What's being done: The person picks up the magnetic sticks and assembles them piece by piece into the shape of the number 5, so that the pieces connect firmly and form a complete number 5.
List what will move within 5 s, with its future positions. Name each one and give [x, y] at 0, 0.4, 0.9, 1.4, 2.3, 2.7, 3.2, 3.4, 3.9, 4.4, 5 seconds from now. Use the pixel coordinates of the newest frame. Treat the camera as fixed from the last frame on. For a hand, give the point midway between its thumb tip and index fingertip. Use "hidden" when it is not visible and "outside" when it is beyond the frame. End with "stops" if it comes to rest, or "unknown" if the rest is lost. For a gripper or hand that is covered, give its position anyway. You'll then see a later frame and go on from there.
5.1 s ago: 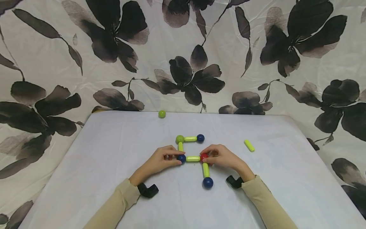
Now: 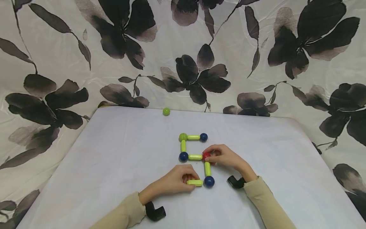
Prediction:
green magnetic ball: [166, 111] [166, 111] [166, 111] [166, 111] [166, 111] [166, 111] [166, 111] [166, 111] [166, 112] [162, 115] [163, 129]
left hand: [192, 182] [193, 181] [193, 181] [193, 181] [193, 180] [193, 179] [172, 135] [163, 116] [163, 113] [162, 117] [163, 130]
right hand: [199, 156] [199, 156] [200, 155] [202, 183] stops

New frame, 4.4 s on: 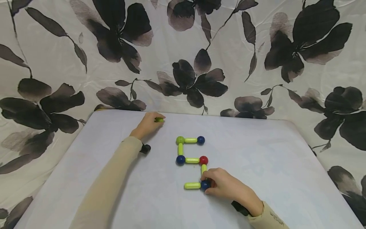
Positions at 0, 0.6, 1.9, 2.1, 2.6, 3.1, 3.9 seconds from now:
green magnetic ball: [159, 119] [160, 133] [176, 184] [176, 184] [179, 186] [179, 185] hidden
left hand: [159, 120] [160, 134] [176, 184] [176, 184] stops

